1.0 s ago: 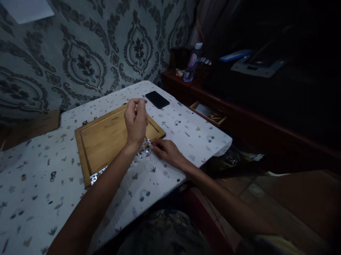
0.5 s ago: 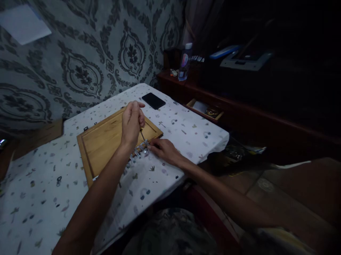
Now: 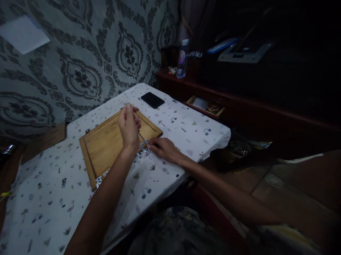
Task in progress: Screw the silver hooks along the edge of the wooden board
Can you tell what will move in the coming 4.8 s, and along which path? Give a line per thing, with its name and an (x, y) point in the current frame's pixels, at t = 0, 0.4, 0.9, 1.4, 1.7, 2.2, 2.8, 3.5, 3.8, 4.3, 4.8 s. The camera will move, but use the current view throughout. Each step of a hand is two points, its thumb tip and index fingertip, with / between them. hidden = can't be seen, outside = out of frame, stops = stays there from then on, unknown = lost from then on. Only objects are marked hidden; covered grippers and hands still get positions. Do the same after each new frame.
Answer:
left hand: (129, 99)/(137, 112) (142, 99)/(145, 113) (134, 100)/(139, 112) (132, 97)/(139, 115) (133, 98)/(139, 114) (133, 101)/(139, 115) (138, 102)/(142, 113) (136, 102)/(140, 116) (138, 102)/(142, 117) (143, 103)/(145, 118) (144, 104)/(146, 118)

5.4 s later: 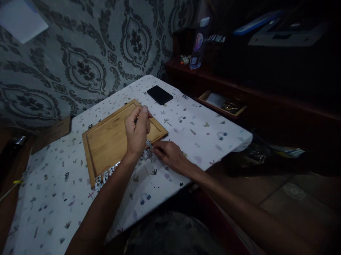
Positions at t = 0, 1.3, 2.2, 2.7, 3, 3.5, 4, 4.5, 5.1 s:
left hand: (148, 103)/(150, 119) (150, 103)/(150, 118) (136, 103)/(139, 117) (147, 105)/(147, 113) (147, 107)/(144, 112) (148, 106)/(148, 117) (150, 101)/(149, 111) (147, 101)/(150, 116) (141, 103)/(139, 116)

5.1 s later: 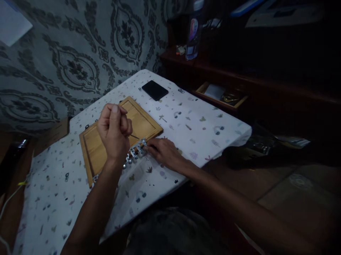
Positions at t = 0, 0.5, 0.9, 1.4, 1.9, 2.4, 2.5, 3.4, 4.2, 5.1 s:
left hand: (124, 102)/(126, 116) (127, 103)/(129, 116) (129, 105)/(131, 116) (132, 107)/(133, 114) (121, 99)/(125, 111) (137, 102)/(136, 112) (138, 103)/(137, 111) (129, 96)/(136, 111) (126, 98)/(133, 111) (131, 98)/(134, 110)

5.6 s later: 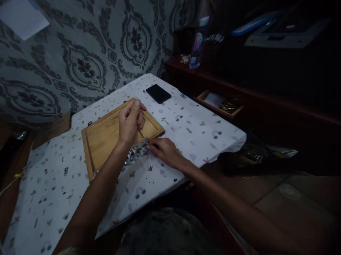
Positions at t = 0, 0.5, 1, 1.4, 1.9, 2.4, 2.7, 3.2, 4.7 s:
left hand: (144, 97)/(144, 111) (133, 98)/(136, 110) (137, 97)/(142, 115) (139, 101)/(140, 116) (138, 102)/(139, 118) (139, 105)/(140, 119) (146, 105)/(146, 119) (142, 101)/(141, 109) (137, 103)/(138, 117)

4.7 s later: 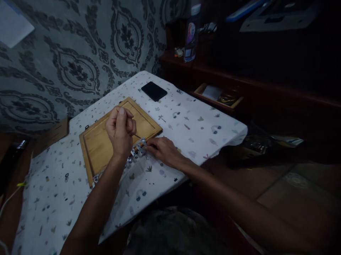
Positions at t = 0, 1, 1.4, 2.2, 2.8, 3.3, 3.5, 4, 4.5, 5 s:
left hand: (126, 105)/(130, 119) (127, 97)/(134, 112) (131, 97)/(135, 112) (133, 99)/(137, 113) (132, 99)/(134, 109) (138, 101)/(140, 110) (133, 100)/(134, 110) (132, 100)/(135, 112) (130, 108)/(132, 120) (133, 109)/(134, 120)

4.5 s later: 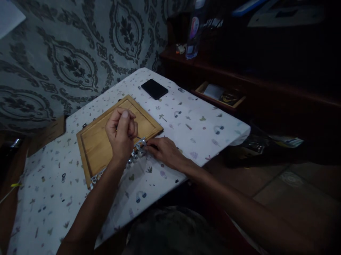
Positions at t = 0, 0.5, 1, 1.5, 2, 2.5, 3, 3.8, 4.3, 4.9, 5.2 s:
small yellow-handled screwdriver: (135, 137) (138, 137) (140, 137) (142, 135) (142, 133) (140, 133) (134, 133) (135, 134) (136, 136) hidden hidden
left hand: (131, 107)/(133, 120) (133, 108)/(135, 119) (141, 108)/(141, 116) (141, 102)/(145, 115) (145, 101)/(143, 110) (144, 99)/(147, 111) (123, 95)/(127, 109) (129, 102)/(132, 113) (132, 108)/(135, 116) (150, 129)/(156, 132) (155, 131)/(161, 134)

